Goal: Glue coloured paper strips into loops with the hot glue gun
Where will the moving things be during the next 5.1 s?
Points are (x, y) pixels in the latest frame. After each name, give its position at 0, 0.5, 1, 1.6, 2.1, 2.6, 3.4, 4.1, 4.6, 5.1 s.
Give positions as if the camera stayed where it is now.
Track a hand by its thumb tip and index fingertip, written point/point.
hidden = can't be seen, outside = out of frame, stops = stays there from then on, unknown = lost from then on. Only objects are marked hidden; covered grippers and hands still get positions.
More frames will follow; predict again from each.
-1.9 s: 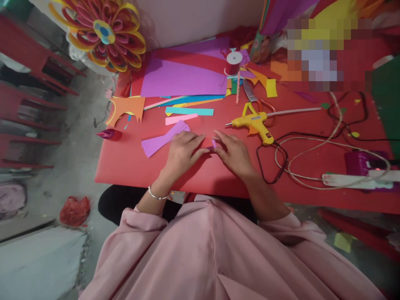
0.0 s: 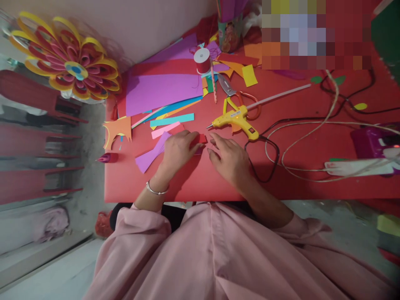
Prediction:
yellow hot glue gun: (235, 118) (235, 118) (235, 118) (235, 118) (235, 118) (235, 118) (235, 118) (233, 119) (233, 124) (226, 136)
red paper strip: (202, 139) (204, 138) (204, 140) (203, 141) (193, 146) (192, 150) (202, 158) stops
purple paper loop: (198, 152) (198, 152) (198, 152) (198, 152) (198, 152) (201, 161) (207, 157) stops
left hand: (202, 143)/(197, 139) (203, 141)/(203, 137) (203, 141)/(203, 142) (200, 139)/(201, 138) (195, 148)/(195, 142) (194, 154)/(192, 147) (205, 161)/(203, 155) stops
right hand: (210, 148)/(208, 134) (211, 149)/(209, 133) (212, 149)/(208, 133) (211, 150)/(209, 132) (209, 158)/(205, 133) (207, 166)/(199, 139) (208, 163)/(203, 134) (236, 128)/(241, 111) (234, 143)/(241, 110) (234, 143)/(226, 122)

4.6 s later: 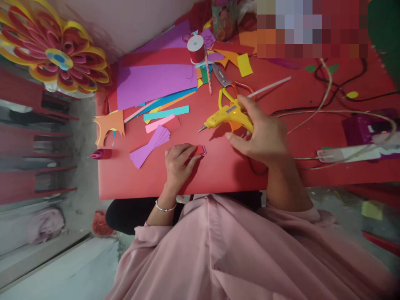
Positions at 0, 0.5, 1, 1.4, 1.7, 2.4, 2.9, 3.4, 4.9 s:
yellow hot glue gun: (229, 114) (222, 128) (218, 128) (218, 127) (218, 125) (219, 124) (226, 118) (241, 103) (246, 99)
right hand: (230, 134)/(237, 99) (230, 134)/(221, 113) (229, 133)/(216, 114) (228, 131)/(216, 111) (227, 131)/(217, 110) (229, 132)/(222, 110) (230, 127)/(231, 107) (241, 113)/(245, 96) (207, 154)/(204, 154)

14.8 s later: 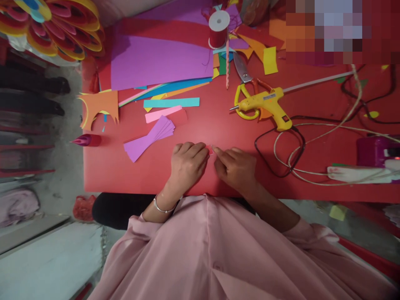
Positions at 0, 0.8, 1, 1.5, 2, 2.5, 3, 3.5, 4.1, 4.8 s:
red paper strip: (209, 150) (209, 150) (209, 150) (210, 151) (209, 149) (197, 153) stops
left hand: (207, 153)/(208, 152) (207, 153)/(209, 152) (207, 153)/(209, 152) (207, 153)/(209, 152) (209, 155)/(209, 152) (199, 142)/(205, 139) (213, 124)/(216, 121) (212, 124)/(218, 128) (209, 127)/(216, 133) (204, 121)/(209, 126)
right hand: (218, 155)/(211, 147) (215, 157)/(209, 149) (214, 157)/(209, 147) (214, 158)/(210, 151) (212, 153)/(213, 141) (211, 127)/(208, 120) (213, 109)/(211, 128) (210, 113)/(210, 128) (209, 119)/(210, 130) (214, 117)/(207, 119)

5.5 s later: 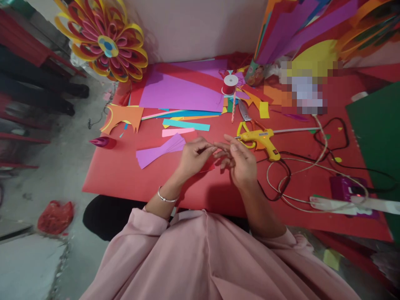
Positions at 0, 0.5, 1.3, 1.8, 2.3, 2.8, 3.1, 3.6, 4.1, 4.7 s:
left hand: (217, 146)/(215, 153) (215, 150)/(221, 155) (209, 145)/(209, 150) (212, 146)/(216, 150) (210, 145)/(214, 150) (207, 146)/(213, 146) (215, 170)/(208, 161) (201, 162)/(204, 159) (204, 161)/(207, 161) (208, 163)/(206, 158)
right hand: (230, 144)/(224, 136) (227, 146)/(219, 135) (226, 150)/(222, 133) (227, 154)/(221, 136) (231, 149)/(223, 137) (230, 147)/(229, 138) (224, 154)/(219, 152) (214, 161)/(212, 153) (213, 161)/(214, 163) (208, 161)/(213, 150)

